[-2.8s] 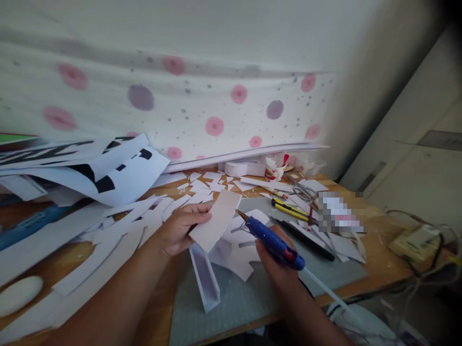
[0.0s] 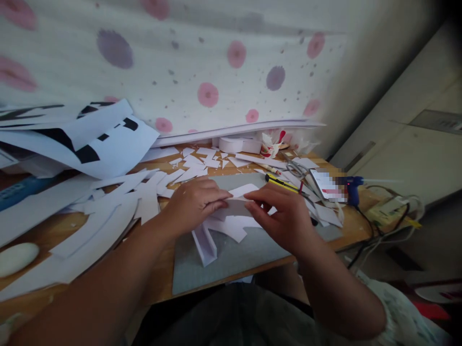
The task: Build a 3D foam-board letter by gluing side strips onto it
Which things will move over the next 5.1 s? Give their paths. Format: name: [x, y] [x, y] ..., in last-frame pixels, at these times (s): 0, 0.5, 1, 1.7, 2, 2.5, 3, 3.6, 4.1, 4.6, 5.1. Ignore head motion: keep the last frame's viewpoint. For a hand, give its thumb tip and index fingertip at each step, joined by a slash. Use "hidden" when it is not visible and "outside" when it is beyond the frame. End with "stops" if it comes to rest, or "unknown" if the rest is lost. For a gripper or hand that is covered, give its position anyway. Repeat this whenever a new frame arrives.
white foam-board side strip: [237, 204] [229, 220] [228, 221] [226, 219] [227, 220] [226, 221] [225, 225] stops
left hand: [228, 201]/[233, 198] [225, 210]/[224, 214] [222, 212]/[223, 216] [208, 206]/[216, 208] [206, 214]/[212, 215] [210, 215]/[211, 217] [209, 217]/[212, 218] [207, 217]/[210, 220] [205, 216]/[208, 220] [205, 216]/[207, 220] [209, 217]/[214, 220]
right hand: [247, 203]/[242, 197] [247, 221]/[241, 216] [244, 222]/[240, 218] [243, 224]/[238, 220] [243, 224]/[239, 220] [244, 226]/[238, 223] [244, 229]/[238, 227] [244, 229]/[237, 229] stops

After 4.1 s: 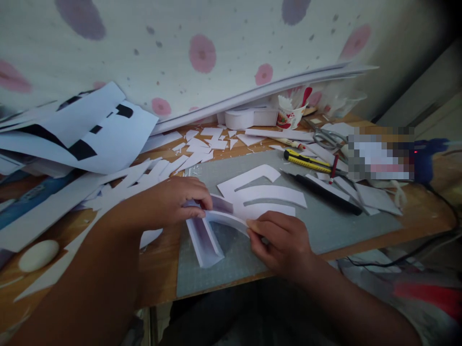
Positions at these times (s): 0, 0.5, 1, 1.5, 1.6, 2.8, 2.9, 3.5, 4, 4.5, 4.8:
left hand: [204, 212]/[208, 215] [205, 211]/[207, 216] [207, 214]/[215, 216] [207, 215]/[216, 217] [206, 215]/[216, 218] [204, 212]/[210, 216] [205, 211]/[210, 216] [195, 207]/[202, 210] [200, 209]/[206, 214] [198, 208]/[206, 212] [200, 212]/[203, 215]
right hand: [253, 228]/[247, 233] [253, 229]/[247, 234] [252, 230]/[246, 230] [251, 231]/[245, 230] [249, 231]/[245, 230] [245, 231]/[230, 217] stops

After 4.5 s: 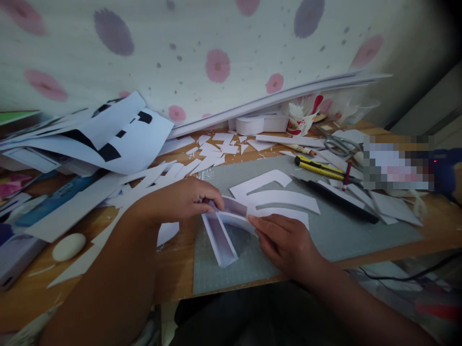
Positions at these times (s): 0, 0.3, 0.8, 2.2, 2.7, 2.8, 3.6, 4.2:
blue hot glue gun: [444, 166] [444, 166] [444, 166] [444, 166] [436, 161] [448, 152] [236, 192] [233, 196]
left hand: [215, 209]/[222, 213] [217, 212]/[219, 216] [219, 212]/[222, 217] [243, 262]/[265, 236] [255, 274]/[262, 251] [261, 281]/[268, 252] [261, 275]/[269, 246] [262, 276]/[268, 244]
right hand: [260, 232]/[246, 220] [260, 232]/[246, 220] [261, 231]/[244, 218] outside [427, 161]/[458, 177] [450, 161]/outside [251, 204]/[252, 214] [245, 207]/[256, 218]

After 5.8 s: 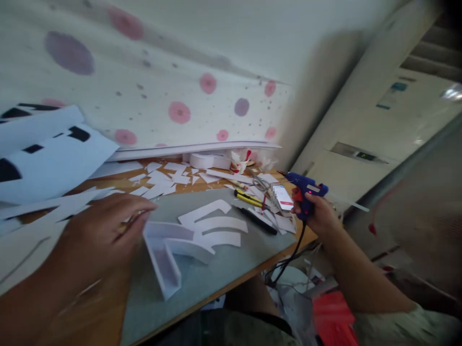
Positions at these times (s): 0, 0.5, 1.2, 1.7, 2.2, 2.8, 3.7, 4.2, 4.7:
blue hot glue gun: [306, 186] [304, 194] [302, 201] stops

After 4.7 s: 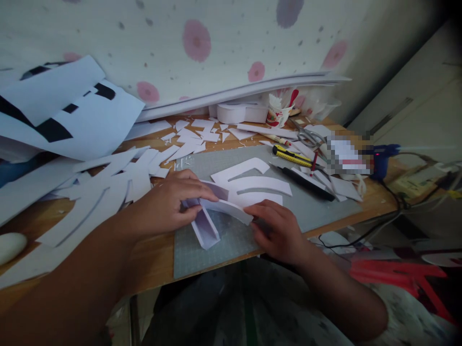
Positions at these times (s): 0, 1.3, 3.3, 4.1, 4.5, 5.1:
right hand: [257, 223]/[243, 213] [260, 244]/[242, 227] [243, 245]/[238, 228] [280, 260]/[285, 246] [287, 242]/[292, 231] [265, 220]/[264, 224]

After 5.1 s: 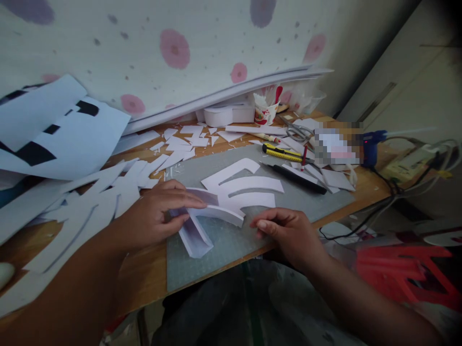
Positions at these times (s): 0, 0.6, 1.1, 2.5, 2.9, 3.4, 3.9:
right hand: [253, 223]/[255, 227] [233, 232]/[233, 191] [228, 215]/[218, 185] [261, 234]/[257, 201] [285, 224]/[284, 204] [269, 210]/[265, 214] [262, 209]/[258, 213]

